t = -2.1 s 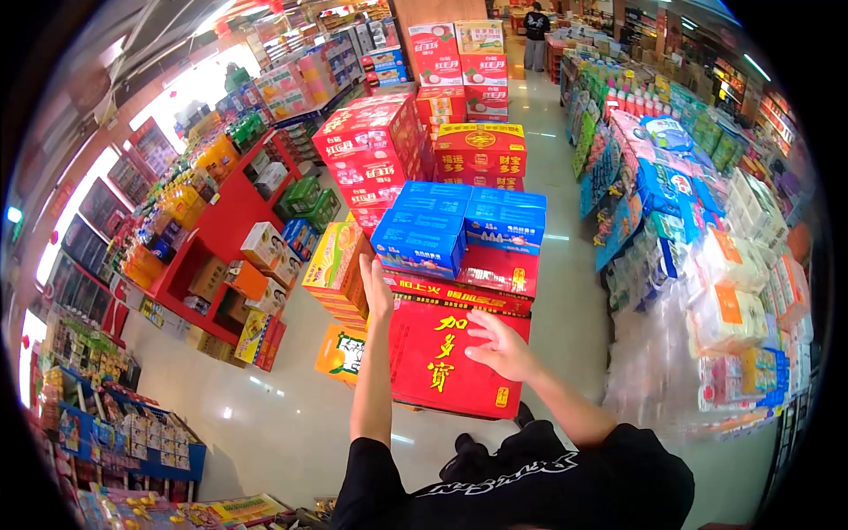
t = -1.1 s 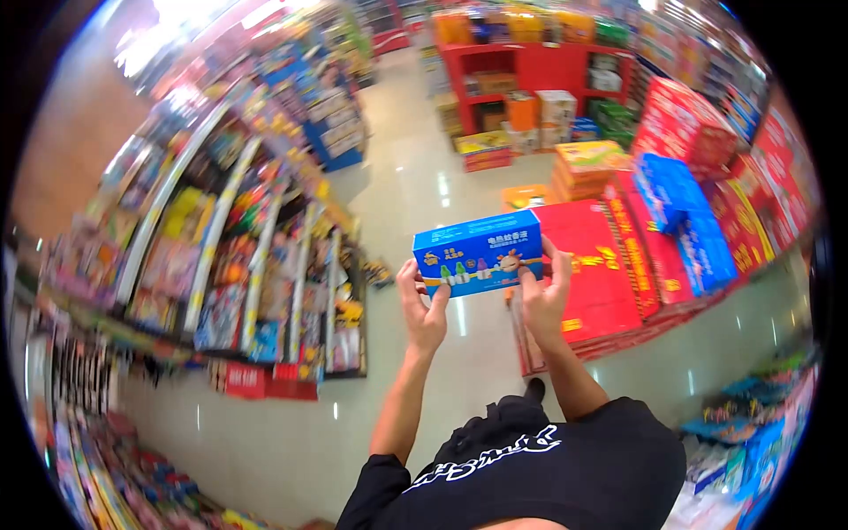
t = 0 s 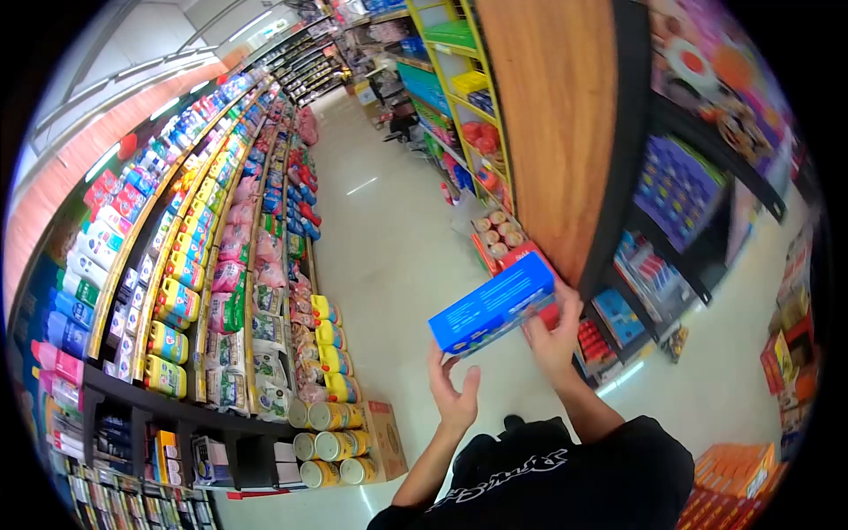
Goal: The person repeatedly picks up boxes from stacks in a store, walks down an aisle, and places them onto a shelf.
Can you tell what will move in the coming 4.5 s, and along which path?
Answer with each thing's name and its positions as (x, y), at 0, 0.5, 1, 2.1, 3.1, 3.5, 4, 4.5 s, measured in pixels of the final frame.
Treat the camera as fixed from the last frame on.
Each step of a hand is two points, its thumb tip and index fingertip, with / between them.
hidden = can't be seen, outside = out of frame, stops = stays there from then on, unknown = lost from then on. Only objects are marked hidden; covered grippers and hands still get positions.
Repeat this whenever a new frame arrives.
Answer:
blue mosquito repellent box: (492, 306) (350, 229) (356, 156) (367, 83) (406, 47) (407, 49) (407, 49) hidden
left hand: (474, 370)/(442, 343) (359, 246)/(327, 254) (347, 166)/(330, 162) (351, 91)/(349, 86) (393, 48)/(392, 43) (391, 50)/(392, 43) (367, 74)/(372, 69) (356, 129)/(365, 135)
right hand: (529, 311)/(552, 284) (371, 221)/(378, 205) (373, 151)/(380, 148) (369, 80)/(372, 77) (396, 52)/(404, 47) (392, 51)/(397, 45) (369, 92)/(373, 92) (350, 126)/(353, 130)

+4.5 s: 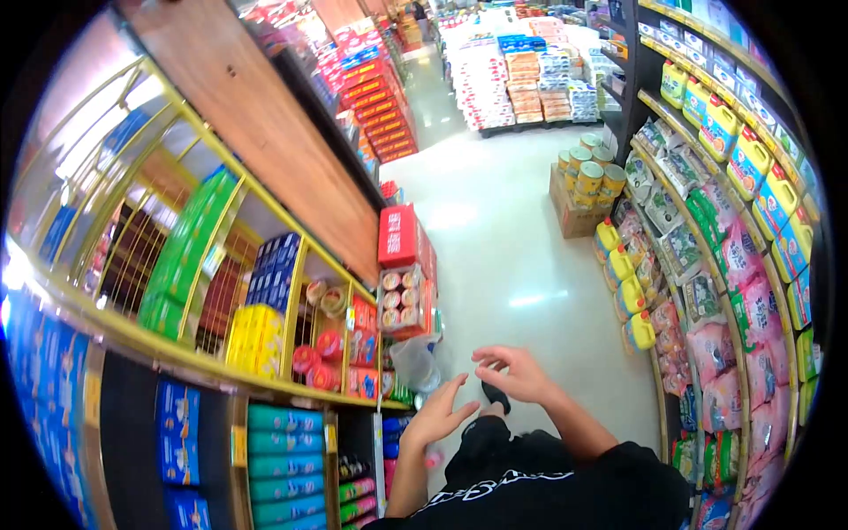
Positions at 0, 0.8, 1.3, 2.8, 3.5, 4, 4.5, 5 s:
blue mosquito repellent box: hidden (350, 62) (350, 62) (350, 62) (350, 62) (350, 62) (344, 55) (375, 50)
left hand: (476, 405)/(464, 375) (464, 170)/(459, 170) (434, 124)/(430, 129) (375, 84)/(364, 85) (347, 65)/(340, 69) (346, 69)/(340, 70) (352, 57)/(346, 58) (388, 52)/(389, 48)
right hand: (481, 371)/(476, 355) (484, 176)/(489, 174) (434, 110)/(432, 110) (382, 63)/(382, 62) (363, 58)/(365, 57) (360, 58)/(360, 58) (355, 55)/(350, 53) (375, 54)/(364, 53)

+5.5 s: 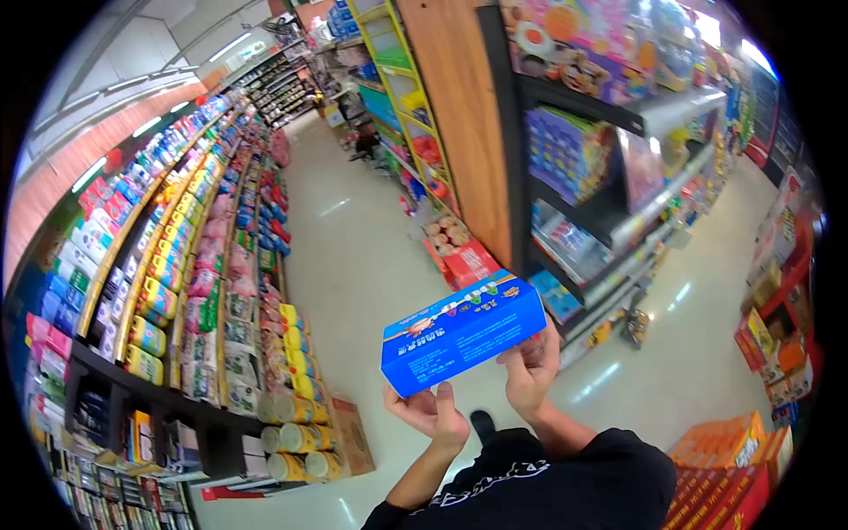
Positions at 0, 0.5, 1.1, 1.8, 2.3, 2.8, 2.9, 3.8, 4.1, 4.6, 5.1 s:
blue mosquito repellent box: (464, 333) (321, 240) (304, 163) (303, 125) (324, 97) (349, 78) (353, 76) (361, 73) stops
left hand: (442, 386)/(401, 377) (314, 264)/(297, 266) (295, 174)/(282, 177) (293, 128)/(284, 130) (313, 100)/(308, 97) (340, 80)/(339, 75) (344, 78)/(344, 73) (352, 70)/(358, 66) (353, 71)/(363, 66) (353, 72)/(362, 65) (339, 79)/(341, 72)
right hand: (507, 342)/(536, 305) (345, 239)/(354, 210) (313, 164)/(324, 147) (314, 128)/(319, 117) (326, 102)/(332, 96) (347, 84)/(352, 80) (350, 83)/(355, 78) (357, 72)/(366, 67) (356, 72)/(367, 66) (357, 72)/(368, 67) (340, 95)/(347, 90)

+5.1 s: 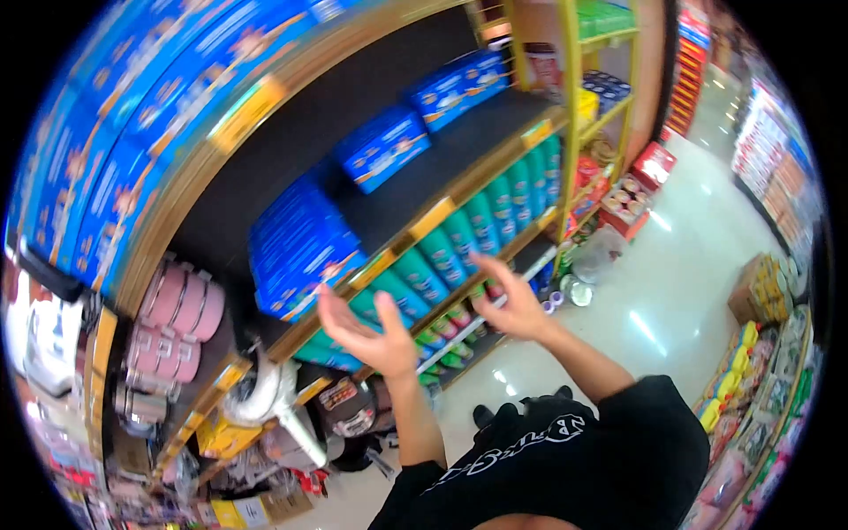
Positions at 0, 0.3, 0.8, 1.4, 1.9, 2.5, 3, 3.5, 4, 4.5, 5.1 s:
left hand: (390, 292)/(328, 291) (657, 307)/(644, 262) (714, 257)/(708, 249) (764, 219)/(760, 219) (781, 183)/(779, 186) (780, 150)/(779, 155) (770, 126)/(767, 129) (748, 95)/(746, 98) (731, 72)/(730, 75) (709, 46)/(704, 43) (696, 38)/(694, 32)
right hand: (478, 307)/(479, 259) (623, 324)/(622, 302) (695, 257)/(696, 256) (754, 221)/(754, 230) (776, 181)/(775, 184) (776, 150)/(776, 154) (766, 126)/(766, 129) (745, 94)/(748, 98) (728, 70)/(729, 72) (712, 53)/(713, 55) (706, 47)/(708, 46)

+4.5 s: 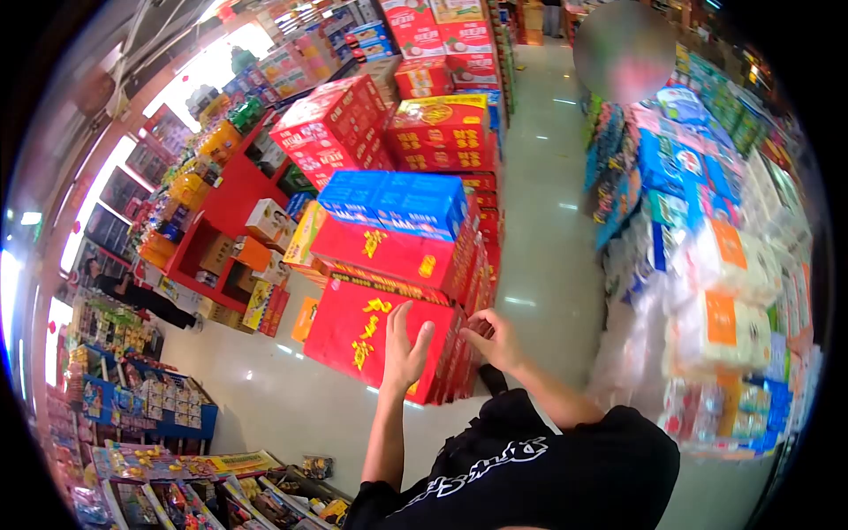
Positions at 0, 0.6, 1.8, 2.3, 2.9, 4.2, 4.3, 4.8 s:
blue mosquito repellent box: (417, 213) (415, 218) outside hidden hidden hidden hidden hidden
left hand: (432, 327)/(409, 305) (393, 232)/(378, 205) outside unknown
right hand: (462, 335)/(470, 324) (448, 243)/(458, 225) outside unknown

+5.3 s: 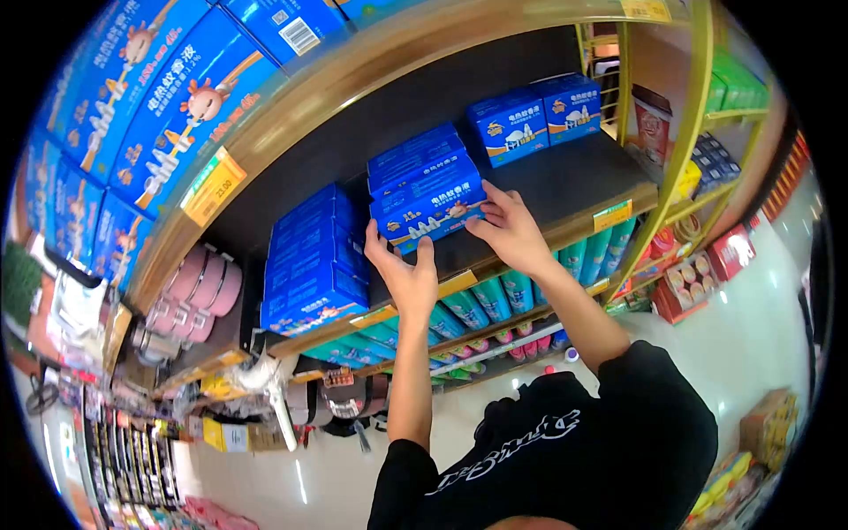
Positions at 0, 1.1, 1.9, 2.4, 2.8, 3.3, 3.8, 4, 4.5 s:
left hand: (424, 239)/(372, 220) outside/(698, 524) unknown
right hand: (467, 224)/(485, 185) (724, 424)/(733, 412) (804, 371)/(805, 369) unknown

